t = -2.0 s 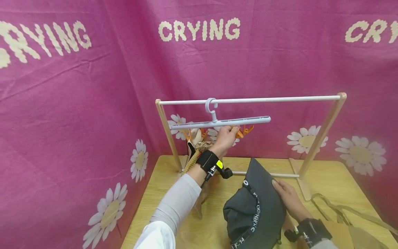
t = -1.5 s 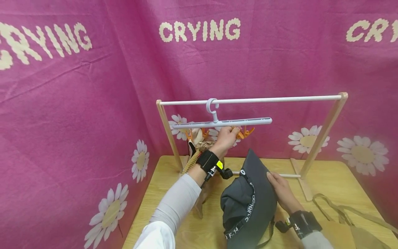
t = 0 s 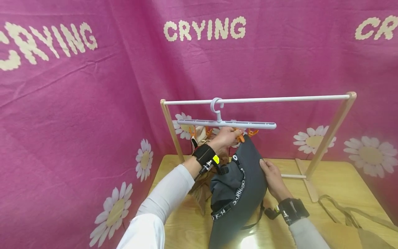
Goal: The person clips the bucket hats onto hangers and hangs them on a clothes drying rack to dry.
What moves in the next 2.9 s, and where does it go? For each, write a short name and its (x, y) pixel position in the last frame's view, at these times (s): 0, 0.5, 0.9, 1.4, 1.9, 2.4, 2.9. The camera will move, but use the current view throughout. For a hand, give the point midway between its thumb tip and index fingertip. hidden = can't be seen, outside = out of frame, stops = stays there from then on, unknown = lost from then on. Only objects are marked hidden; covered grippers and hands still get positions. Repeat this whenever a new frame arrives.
dark gray bucket hat: (239, 188) (235, 187) (231, 185) (226, 182) (226, 172) (233, 170) (238, 169)
left hand: (243, 134) (243, 134) (243, 132) (241, 133) (243, 131) (240, 133) (251, 133)
right hand: (259, 161) (258, 159) (256, 159) (251, 160) (251, 159) (262, 164) (293, 175)

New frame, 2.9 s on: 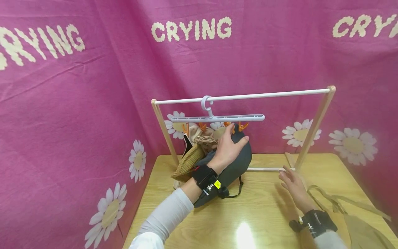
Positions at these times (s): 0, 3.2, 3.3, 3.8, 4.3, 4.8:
khaki hat with tan brim: (348, 234) (318, 223) (318, 223) (314, 222) (309, 220) (305, 217)
left hand: (240, 129) (253, 121) (253, 121) (254, 121) (253, 122) (250, 125)
right hand: (282, 168) (333, 208) (334, 209) (328, 202) (323, 197) (320, 194)

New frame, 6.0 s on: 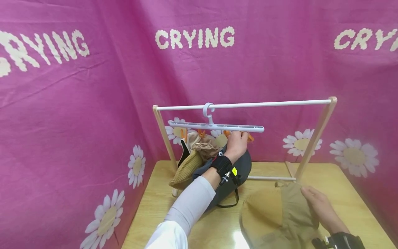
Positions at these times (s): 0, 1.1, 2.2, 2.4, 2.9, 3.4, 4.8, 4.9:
khaki hat with tan brim: (281, 219) (275, 226) (266, 224) (266, 221) (259, 210) (252, 199) (247, 185) (247, 184)
right hand: (299, 185) (279, 181) (279, 189) (279, 183) (274, 172) (265, 160) (261, 147) (261, 146)

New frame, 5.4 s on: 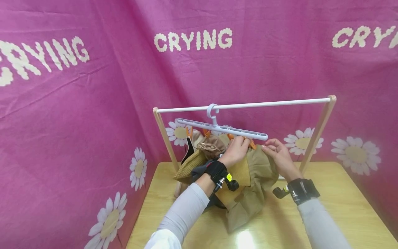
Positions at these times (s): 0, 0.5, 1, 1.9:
khaki hat with tan brim: (249, 184) (250, 180) (253, 176) (262, 175)
lavender hanger with orange clips: (215, 128) (216, 128) (221, 127) (224, 126)
left hand: (251, 140) (252, 140) (261, 138) (265, 130)
right hand: (263, 145) (262, 140) (264, 135) (270, 152)

